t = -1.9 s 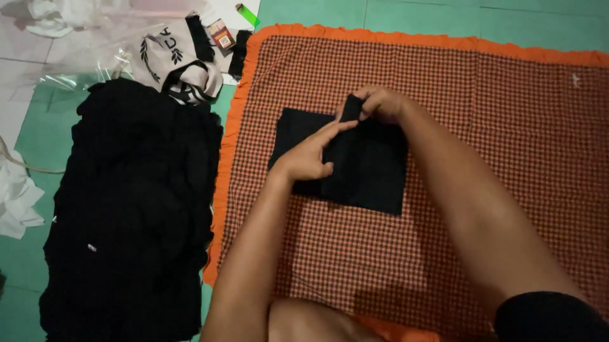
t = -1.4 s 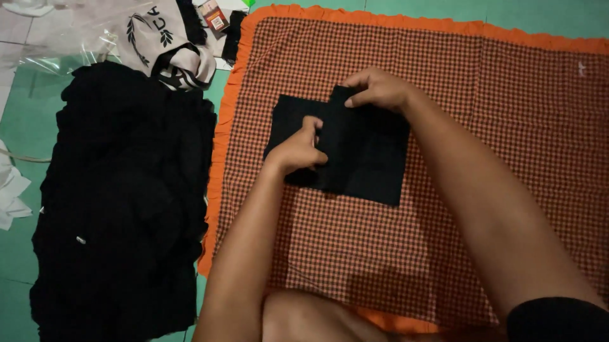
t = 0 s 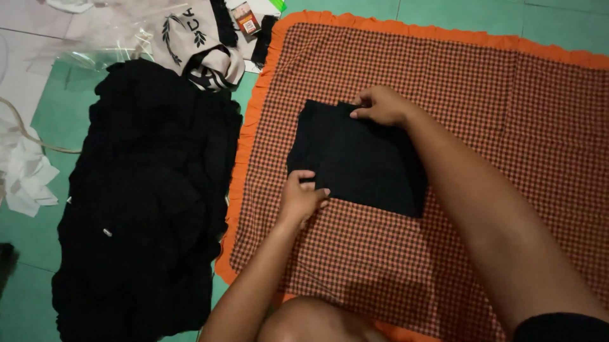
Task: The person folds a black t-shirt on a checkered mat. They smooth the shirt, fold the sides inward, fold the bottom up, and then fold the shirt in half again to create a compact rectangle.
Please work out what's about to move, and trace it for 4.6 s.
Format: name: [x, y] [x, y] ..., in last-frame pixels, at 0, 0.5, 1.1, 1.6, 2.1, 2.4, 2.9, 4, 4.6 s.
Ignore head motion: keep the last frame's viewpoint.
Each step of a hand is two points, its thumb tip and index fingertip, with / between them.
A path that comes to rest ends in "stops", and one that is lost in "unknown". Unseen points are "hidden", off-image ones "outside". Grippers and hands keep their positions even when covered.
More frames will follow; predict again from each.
left hand: [326, 191]/[309, 175] [335, 192]/[331, 199] [309, 186]/[303, 192] [300, 183]/[298, 189] [322, 187]/[317, 173] [354, 149]/[340, 111] [372, 170]/[360, 135] [343, 209]/[331, 156] [316, 190]/[327, 152]
right hand: [351, 118]/[351, 113] [348, 115]/[350, 109] [322, 103]/[319, 97] [319, 103]/[320, 96] [392, 135]/[395, 107] [364, 191]/[384, 139] [396, 171]/[403, 133] [395, 210]/[390, 200] [398, 198]/[390, 185]

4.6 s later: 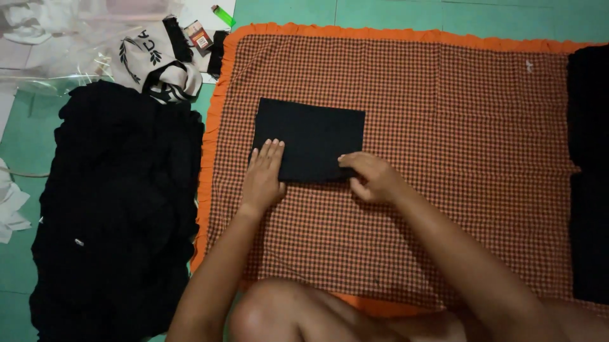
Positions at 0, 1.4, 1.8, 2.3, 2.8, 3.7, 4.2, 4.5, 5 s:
black t-shirt: [308, 142] [424, 213] [430, 216] [427, 213] [418, 209] [424, 213] [427, 211] [430, 214] [434, 218]
left hand: [278, 180]/[282, 144] [394, 173]/[381, 169] [399, 171]/[390, 166] [420, 225]/[400, 180] [363, 165]/[356, 160] [378, 171]/[364, 167] [372, 172]/[364, 173] [377, 172]/[370, 158] [429, 210]/[411, 170]
right hand: [349, 176]/[340, 166] [478, 179]/[476, 177] [464, 176]/[479, 162] [414, 210]/[422, 177] [422, 196]/[430, 168] [442, 203]/[451, 177] [378, 253]/[382, 244] [422, 216]/[420, 203] [461, 184]/[468, 161]

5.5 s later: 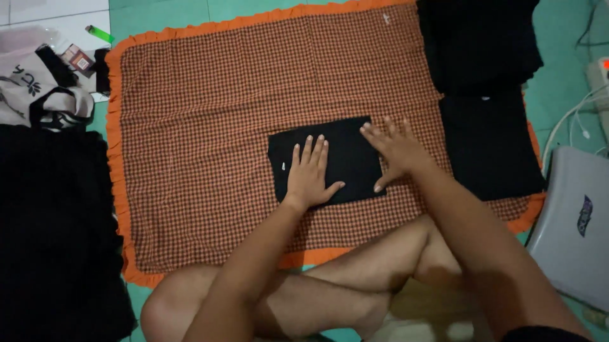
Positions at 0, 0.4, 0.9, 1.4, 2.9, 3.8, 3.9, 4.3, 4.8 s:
left hand: [345, 186]/[326, 143] [368, 213]/[367, 173] [326, 159]/[316, 132] [332, 167]/[318, 137] [368, 218]/[378, 190] [313, 167]/[291, 136] [313, 167]/[290, 137] [280, 146]/[269, 146] [292, 207]/[276, 205]
right hand: [371, 194]/[362, 131] [354, 151]/[342, 130] [333, 158]/[323, 137] [333, 172]/[331, 133] [367, 137]/[358, 122] [316, 194]/[310, 143] [318, 202]/[311, 145] [310, 202]/[301, 140] [278, 148]/[275, 129]

